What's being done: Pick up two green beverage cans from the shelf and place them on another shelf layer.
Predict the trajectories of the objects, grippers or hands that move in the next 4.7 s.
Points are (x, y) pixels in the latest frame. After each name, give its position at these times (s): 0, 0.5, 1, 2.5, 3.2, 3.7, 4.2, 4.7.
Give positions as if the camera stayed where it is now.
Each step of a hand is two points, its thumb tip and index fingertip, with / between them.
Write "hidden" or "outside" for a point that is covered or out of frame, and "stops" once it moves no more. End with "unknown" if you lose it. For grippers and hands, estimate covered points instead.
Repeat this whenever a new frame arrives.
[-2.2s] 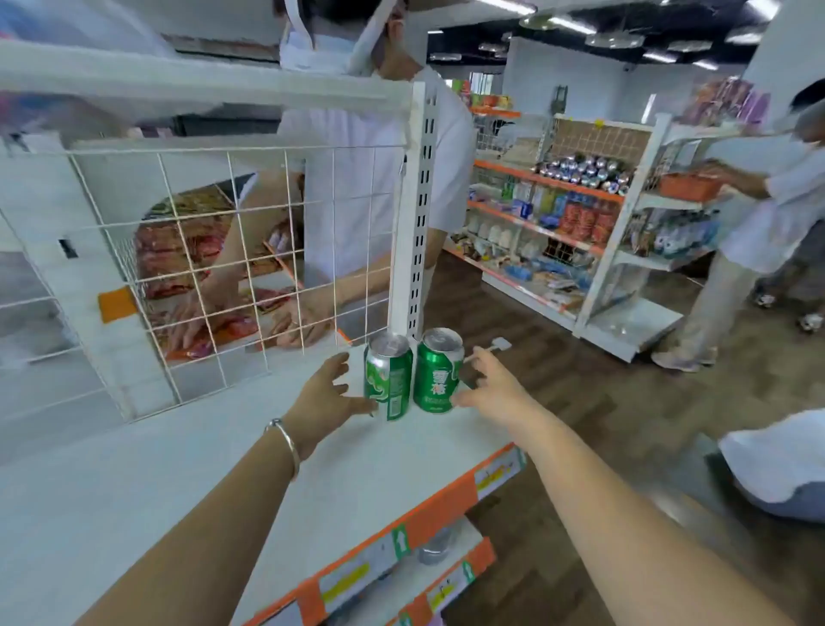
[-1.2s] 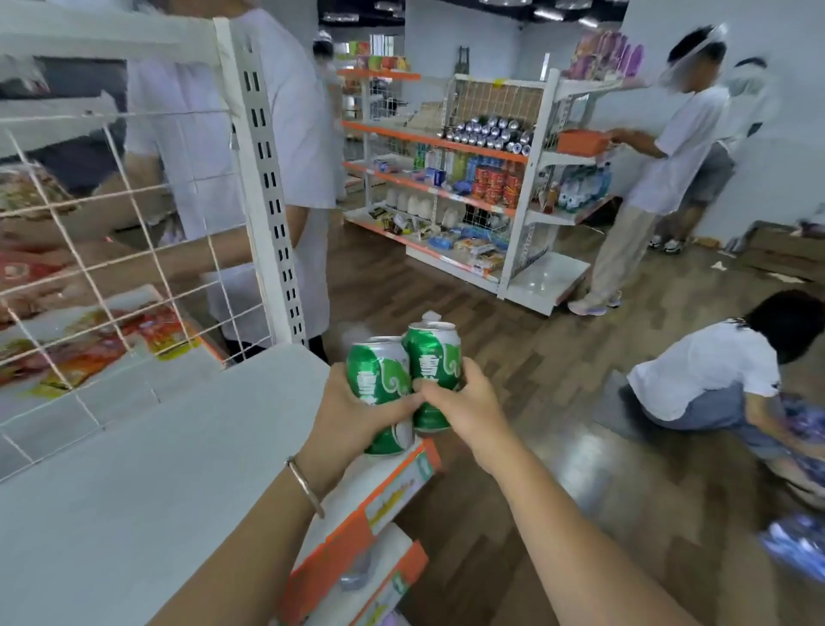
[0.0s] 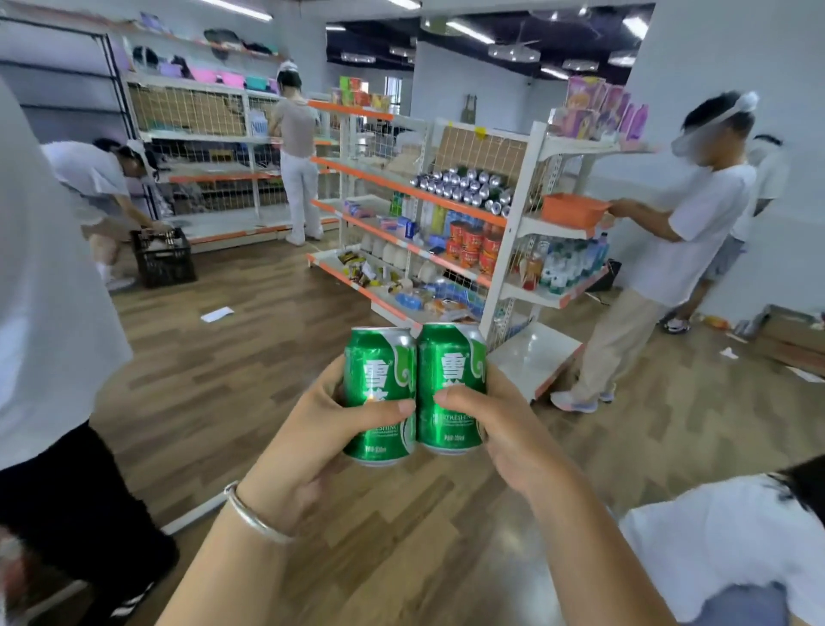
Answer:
green soda can: (380, 394) (387, 268) (385, 214) (334, 154) (310, 140) (314, 138) (321, 146) (331, 147)
green soda can: (451, 387) (422, 271) (407, 215) (346, 152) (320, 140) (323, 136) (327, 143) (334, 144)
left hand: (415, 416)/(403, 361) (407, 277)/(392, 260) (399, 218)/(386, 216) (340, 157)/(337, 155) (316, 143)/(315, 143) (319, 141)/(319, 141) (323, 152)/(326, 150) (333, 153)/(336, 150)
right hand: (425, 400)/(431, 357) (410, 282)/(412, 261) (398, 221)/(399, 212) (341, 154)/(342, 153) (316, 142)/(320, 142) (321, 139)/(323, 139) (327, 151)/(331, 146) (332, 150)/(342, 150)

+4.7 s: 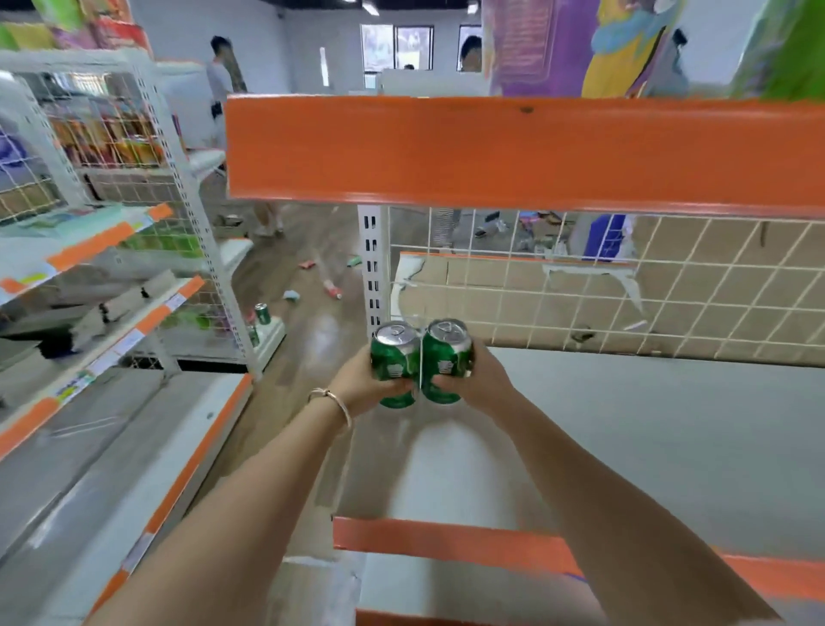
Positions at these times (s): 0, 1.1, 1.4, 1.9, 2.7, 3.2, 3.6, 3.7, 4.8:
green soda can: (396, 365) (402, 319) stops
green soda can: (446, 361) (444, 323) stops
left hand: (413, 388)/(402, 352) (419, 336)/(396, 324) (411, 345)/(394, 344) (615, 377)/(589, 358) outside outside outside outside outside
right hand: (423, 385)/(445, 344) (432, 341)/(460, 320) (432, 341)/(460, 317) (598, 350)/(623, 344) outside outside outside outside outside

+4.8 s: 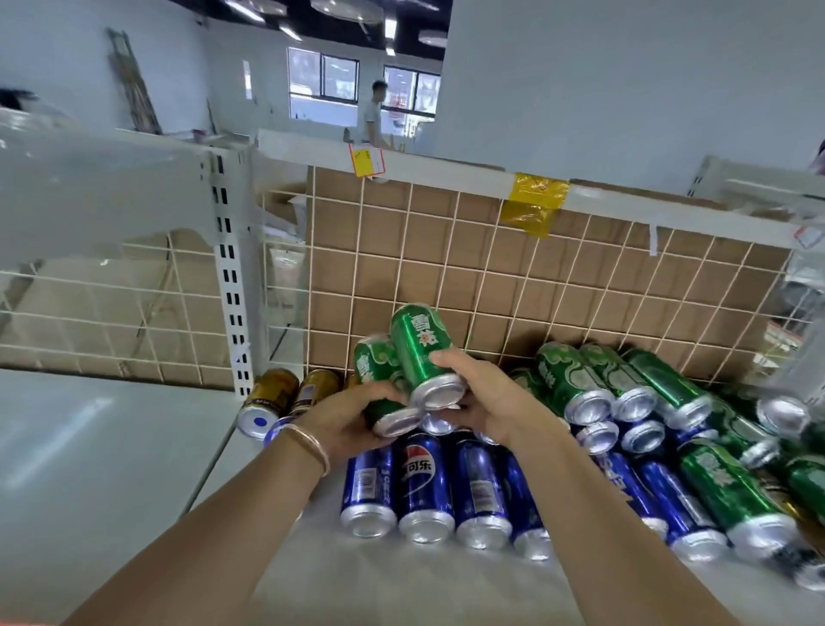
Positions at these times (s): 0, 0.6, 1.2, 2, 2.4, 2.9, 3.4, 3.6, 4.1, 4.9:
green soda can: (384, 385) (111, 481) outside outside outside outside outside outside outside outside
green soda can: (427, 355) (189, 443) outside outside outside outside outside outside outside outside
left hand: (415, 406)/(419, 391) (113, 459)/(148, 455) outside outside outside outside outside outside outside outside
right hand: (423, 361)/(419, 373) (182, 471)/(171, 466) outside outside outside outside outside outside outside outside

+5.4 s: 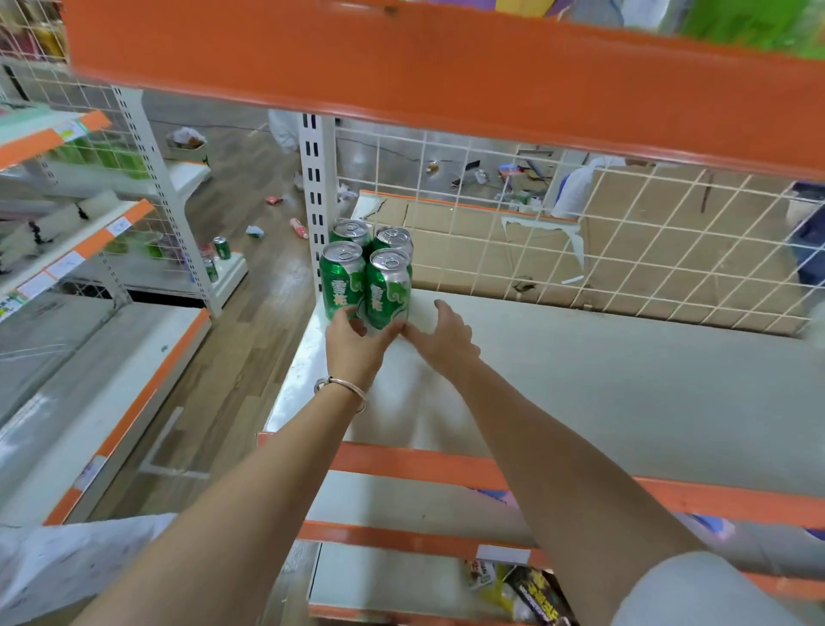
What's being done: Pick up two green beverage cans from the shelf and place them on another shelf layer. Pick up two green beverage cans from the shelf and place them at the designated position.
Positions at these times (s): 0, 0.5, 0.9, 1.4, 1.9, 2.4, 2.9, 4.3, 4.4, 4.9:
left hand: (403, 321)/(365, 310) (717, 388)/(639, 349) outside outside outside outside outside outside outside outside
right hand: (398, 317)/(437, 300) (716, 388)/(721, 384) outside outside outside outside outside outside outside outside

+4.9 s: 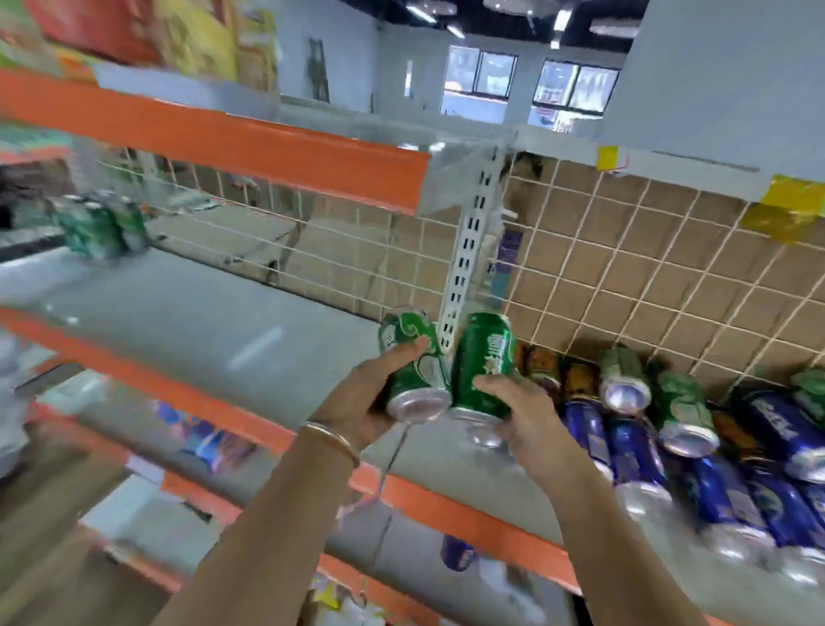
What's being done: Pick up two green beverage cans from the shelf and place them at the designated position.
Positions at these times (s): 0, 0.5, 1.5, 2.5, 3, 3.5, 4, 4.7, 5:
green soda can: (414, 365) (96, 371) outside (34, 236) (44, 236) stops
green soda can: (482, 368) (166, 363) (0, 251) (68, 246) stops
left hand: (433, 351)/(443, 350) (117, 361)/(129, 360) outside (34, 253)/(41, 226) (39, 260)/(40, 227) (35, 242)/(50, 236) (173, 327)/(202, 305) (451, 430)/(451, 382) (577, 413)/(554, 372)
right hand: (470, 385)/(468, 374) (145, 393)/(127, 380) outside (37, 261)/(75, 244) (35, 260)/(83, 240) (69, 255)/(133, 252) (186, 336)/(253, 350) (451, 438)/(536, 478) (565, 424)/(629, 449)

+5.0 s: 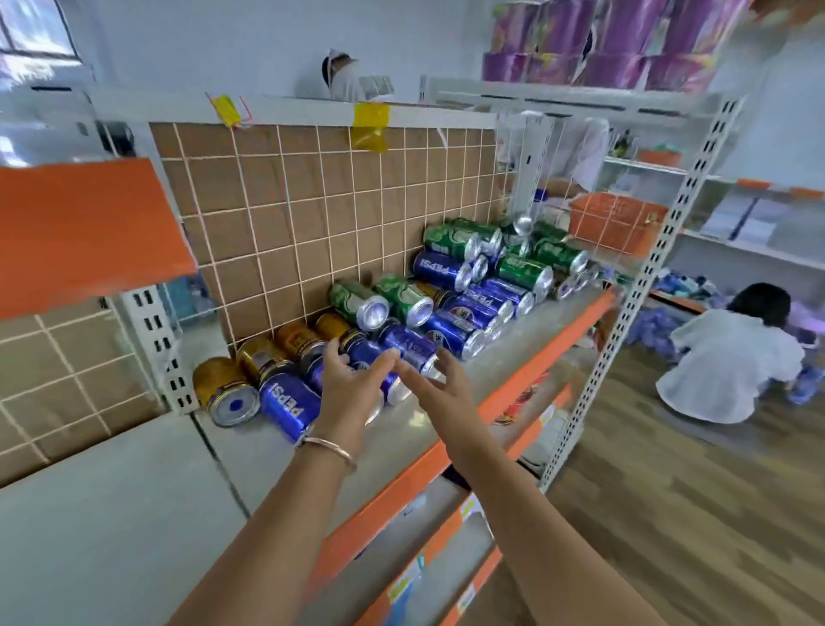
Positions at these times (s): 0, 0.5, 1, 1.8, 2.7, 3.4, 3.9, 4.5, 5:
green soda can: (358, 303) (358, 303) (360, 306) (365, 279) (122, 551) hidden hidden hidden hidden
green soda can: (404, 298) (404, 298) (398, 297) (408, 276) (207, 453) hidden hidden hidden hidden
left hand: (392, 349)/(339, 334) (372, 287)/(353, 308) (374, 278)/(353, 297) (377, 275)/(378, 274) (135, 529)/(143, 522) unknown
right hand: (397, 363)/(428, 343) (398, 304)/(417, 285) (387, 304)/(402, 297) (412, 267)/(391, 277) (192, 487)/(175, 468) unknown

